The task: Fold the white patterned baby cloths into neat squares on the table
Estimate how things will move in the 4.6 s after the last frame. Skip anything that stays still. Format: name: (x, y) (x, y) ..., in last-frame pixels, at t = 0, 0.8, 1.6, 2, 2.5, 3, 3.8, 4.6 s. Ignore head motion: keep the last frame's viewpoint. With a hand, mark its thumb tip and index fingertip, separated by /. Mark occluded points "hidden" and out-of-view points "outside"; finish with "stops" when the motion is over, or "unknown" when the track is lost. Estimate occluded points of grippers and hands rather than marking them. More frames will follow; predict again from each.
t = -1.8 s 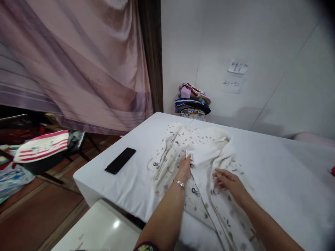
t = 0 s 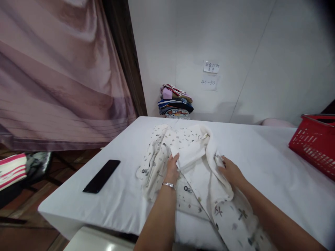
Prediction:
white patterned baby cloth: (198, 174) (203, 176) (199, 177) (196, 177) (202, 173) (189, 171) (186, 169) (189, 171)
left hand: (180, 154)/(179, 152) (180, 154)/(179, 151) (176, 152)/(177, 151) (175, 153)/(175, 153) (176, 152)/(175, 152) (185, 155)/(186, 155) (189, 157)/(189, 159) (193, 161)/(196, 158)
right hand: (219, 168)/(219, 159) (239, 163)/(236, 164) (220, 170)/(218, 165) (213, 158)/(209, 160) (236, 149)/(230, 148) (193, 158)/(190, 155) (193, 156)/(192, 162) (195, 157)/(191, 156)

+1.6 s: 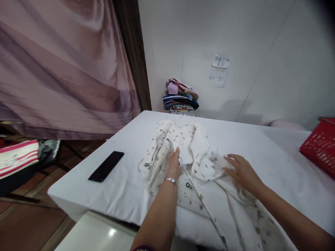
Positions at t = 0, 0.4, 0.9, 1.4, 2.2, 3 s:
white patterned baby cloth: (202, 174) (199, 174) (205, 171) (192, 168) (189, 165) (192, 168)
left hand: (180, 148)/(181, 147) (178, 148)/(178, 149) (180, 148)/(178, 147) (188, 151)/(190, 151) (192, 154)/(193, 155) (197, 157)/(200, 155)
right hand: (224, 169)/(222, 163) (217, 156)/(213, 157) (243, 149)/(236, 147) (196, 154)/(194, 151) (197, 153)/(195, 159) (199, 154)/(195, 153)

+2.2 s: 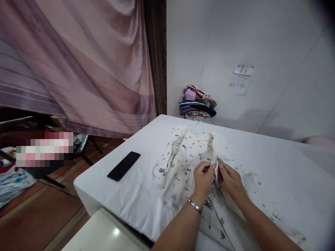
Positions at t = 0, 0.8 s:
left hand: (215, 166)/(215, 167) (220, 171)/(225, 169)
right hand: (220, 165)/(217, 172) (223, 167)/(216, 164)

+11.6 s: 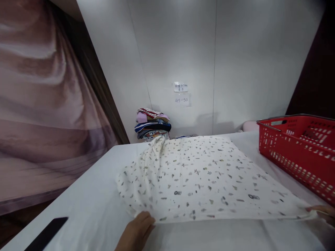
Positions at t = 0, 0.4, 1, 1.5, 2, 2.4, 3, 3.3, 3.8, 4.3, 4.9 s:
white patterned baby cloth: (204, 178) (204, 190) (199, 190) (185, 192) (179, 188) (175, 187) (166, 192) (165, 200) (165, 202) (165, 203) (160, 209)
left hand: (154, 224)/(154, 228) (153, 250)/outside (151, 247)/(158, 243) (150, 247)/(154, 235) (122, 216)/(128, 209) (107, 207)/(114, 198) (69, 239)/(75, 223) (97, 225)/(110, 214) (121, 237)/(118, 221) (127, 243)/(126, 235) (118, 246)/(126, 234)

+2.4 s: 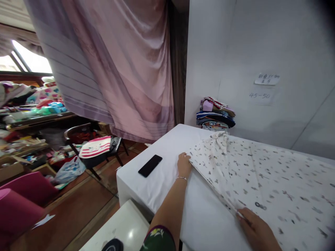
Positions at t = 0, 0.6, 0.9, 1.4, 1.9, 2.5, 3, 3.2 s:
white patterned baby cloth: (264, 181) (258, 180) (267, 186) (270, 189) (268, 189) (270, 191) (269, 189) (269, 189)
left hand: (187, 162)/(191, 159) (171, 168)/(174, 160) (198, 170)/(207, 169) (211, 189)/(210, 177) (215, 195)/(214, 190) (215, 193)/(218, 189) (214, 194)/(216, 186) (206, 185)/(210, 181)
right hand: (238, 217)/(234, 215) (236, 222)/(231, 219) (236, 218)/(230, 207) (221, 190)/(215, 183) (218, 192)/(211, 188) (218, 190)/(212, 189) (217, 185)/(208, 183) (212, 182)/(202, 178)

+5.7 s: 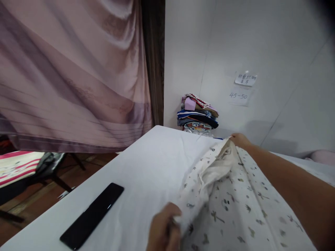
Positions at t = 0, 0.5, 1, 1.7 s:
white patterned baby cloth: (241, 202) (188, 186) (185, 185) (196, 181)
left hand: (179, 221)/(178, 216) (104, 216)/(107, 208) (109, 209)/(116, 201) (127, 211)/(127, 207)
right hand: (231, 138)/(229, 140) (192, 115)/(189, 116) (174, 143)/(175, 140) (164, 155)/(166, 149)

